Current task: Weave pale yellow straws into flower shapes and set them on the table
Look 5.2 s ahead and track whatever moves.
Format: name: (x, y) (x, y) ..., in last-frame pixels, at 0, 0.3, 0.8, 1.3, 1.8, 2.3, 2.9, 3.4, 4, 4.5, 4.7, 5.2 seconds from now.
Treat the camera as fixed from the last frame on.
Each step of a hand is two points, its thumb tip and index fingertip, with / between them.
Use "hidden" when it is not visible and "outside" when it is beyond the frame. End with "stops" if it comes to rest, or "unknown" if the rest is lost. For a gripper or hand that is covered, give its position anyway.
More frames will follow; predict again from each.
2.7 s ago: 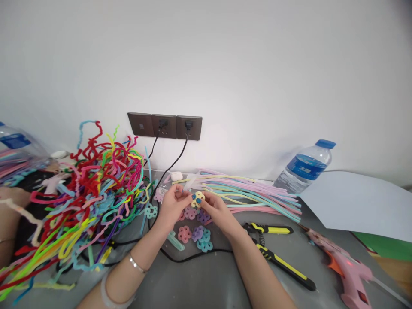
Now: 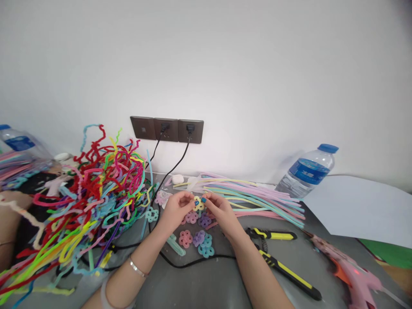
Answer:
left hand: (199, 203)/(195, 200) (198, 203)/(196, 201) (197, 199)/(194, 198) (197, 197)/(193, 197) (197, 197)/(192, 198) (195, 194)/(195, 192) (198, 200)/(196, 196) (198, 202)/(194, 195) (199, 205)/(196, 199) (199, 204)/(197, 195) (197, 198)/(195, 191) (198, 197)/(194, 192)

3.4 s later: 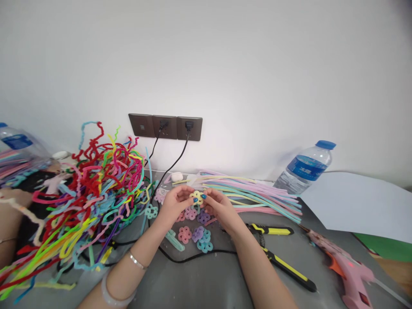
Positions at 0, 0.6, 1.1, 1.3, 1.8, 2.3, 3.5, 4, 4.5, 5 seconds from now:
left hand: (197, 199)/(193, 192) (197, 202)/(194, 195) (198, 201)/(196, 192) (195, 195)/(194, 188) (197, 194)/(193, 189) (197, 194)/(194, 189) (200, 196)/(198, 197) (199, 195)/(196, 196) (200, 196)/(199, 198) (197, 193)/(197, 192)

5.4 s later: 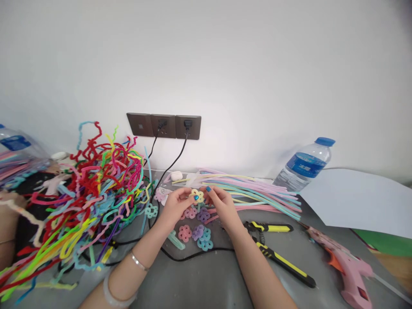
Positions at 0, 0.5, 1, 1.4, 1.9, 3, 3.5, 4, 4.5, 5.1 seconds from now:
pale yellow pipe-cleaner flower: (198, 197) (197, 197) (198, 202) (198, 198) (197, 203) (198, 201) (199, 203) (198, 194) (193, 199) (186, 205)
left hand: (199, 197)/(196, 194) (197, 193)/(196, 194) (201, 202)/(200, 202) (201, 201)/(200, 198) (202, 205)/(201, 204) (201, 200)/(201, 201) (201, 203)/(203, 203) (197, 194)/(197, 193) (192, 200)/(192, 197) (182, 198)/(186, 197)
right hand: (207, 187)/(204, 196) (201, 193)/(201, 196) (200, 198)/(199, 203) (203, 193)/(203, 198) (202, 199)/(199, 202) (201, 197)/(200, 202) (203, 199)/(198, 202) (202, 195)/(203, 196) (213, 186)/(213, 187) (217, 184)/(218, 186)

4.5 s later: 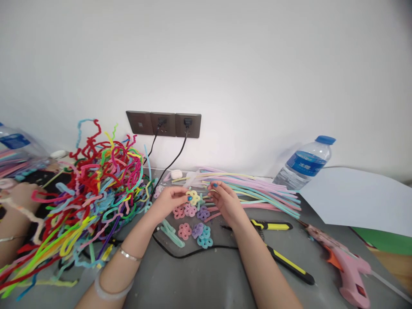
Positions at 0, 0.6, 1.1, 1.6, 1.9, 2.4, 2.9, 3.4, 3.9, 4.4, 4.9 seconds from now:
pale yellow pipe-cleaner flower: (193, 197) (186, 203) (191, 220) stops
long pale yellow pipe cleaner: (211, 175) (211, 175) (211, 175) (211, 175) (211, 175) (211, 175) (211, 175) (212, 175) (210, 174) (224, 186) (240, 185)
left hand: (192, 198)/(192, 195) (181, 196)/(186, 196) (191, 209)/(193, 214) (176, 187)/(179, 187) (175, 186)/(179, 186) (167, 188)/(177, 181) (175, 187)/(177, 185) (178, 188)/(179, 186) (171, 181)/(176, 180) (183, 189)/(185, 189) (178, 204)/(177, 205)
right hand: (213, 184)/(213, 185) (217, 182)/(217, 184) (219, 182)/(219, 183) (224, 196)/(213, 191) (222, 196)/(214, 193) (215, 193)/(209, 189) (212, 192)/(206, 190) (212, 191)/(205, 190) (214, 186)/(209, 185) (211, 187)/(202, 186) (229, 178)/(220, 184)

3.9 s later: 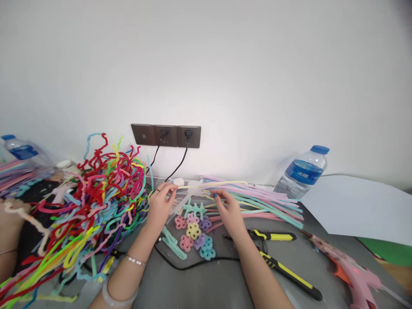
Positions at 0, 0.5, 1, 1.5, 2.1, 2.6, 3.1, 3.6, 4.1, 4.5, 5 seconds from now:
long pale yellow pipe cleaner: (211, 184) (225, 195) (241, 194) (256, 192) (208, 210) (205, 212) (210, 202) (234, 221) (221, 215) (221, 201) (217, 212)
translucent white glue sticks: (187, 196) (187, 196) (192, 195) (195, 191) (229, 259) (233, 252) (229, 225) (196, 188) (221, 287) (216, 203) (193, 222)
left hand: (173, 190)/(178, 189) (185, 198)/(187, 198) (180, 214)/(179, 215) (182, 203)/(188, 206) (204, 249)/(192, 262) (209, 252)/(195, 260) (201, 230)/(195, 241) (184, 199)/(180, 208) (193, 271)/(180, 287) (192, 217)/(192, 226) (186, 227)/(178, 235)
right hand: (215, 195)/(210, 194) (213, 197)/(204, 195) (230, 187)/(222, 194) (252, 184)/(246, 191) (205, 210)/(206, 229) (201, 211)/(205, 229) (202, 205)/(205, 207) (196, 208)/(196, 209) (201, 243)/(206, 241) (197, 206)/(202, 210) (200, 219)/(200, 223)

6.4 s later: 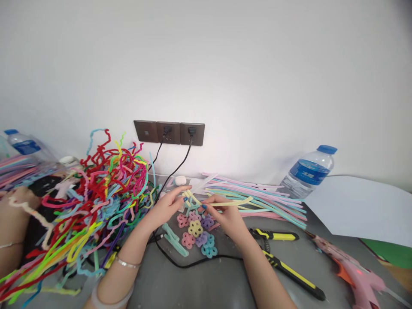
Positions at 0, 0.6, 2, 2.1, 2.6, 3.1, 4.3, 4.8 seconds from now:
long pale yellow pipe cleaner: (202, 204) (201, 228) (202, 227) (203, 235) (197, 194) (197, 221) (203, 200) (200, 204)
translucent white glue sticks: (201, 186) (216, 236) (222, 231) (226, 244) (208, 187) (208, 222) (212, 195) (213, 199)
left hand: (187, 198)/(191, 189) (195, 231)/(197, 235) (192, 228)/(206, 226) (194, 234)/(208, 233) (189, 200)/(196, 191) (188, 221)/(201, 217) (196, 205)/(194, 214) (197, 208)/(193, 218)
right hand: (204, 203)/(202, 207) (205, 218)/(207, 222) (212, 215)/(213, 218) (211, 220)/(215, 222) (210, 202)/(200, 200) (207, 212)/(210, 220) (210, 196)/(204, 196) (202, 204)/(198, 206)

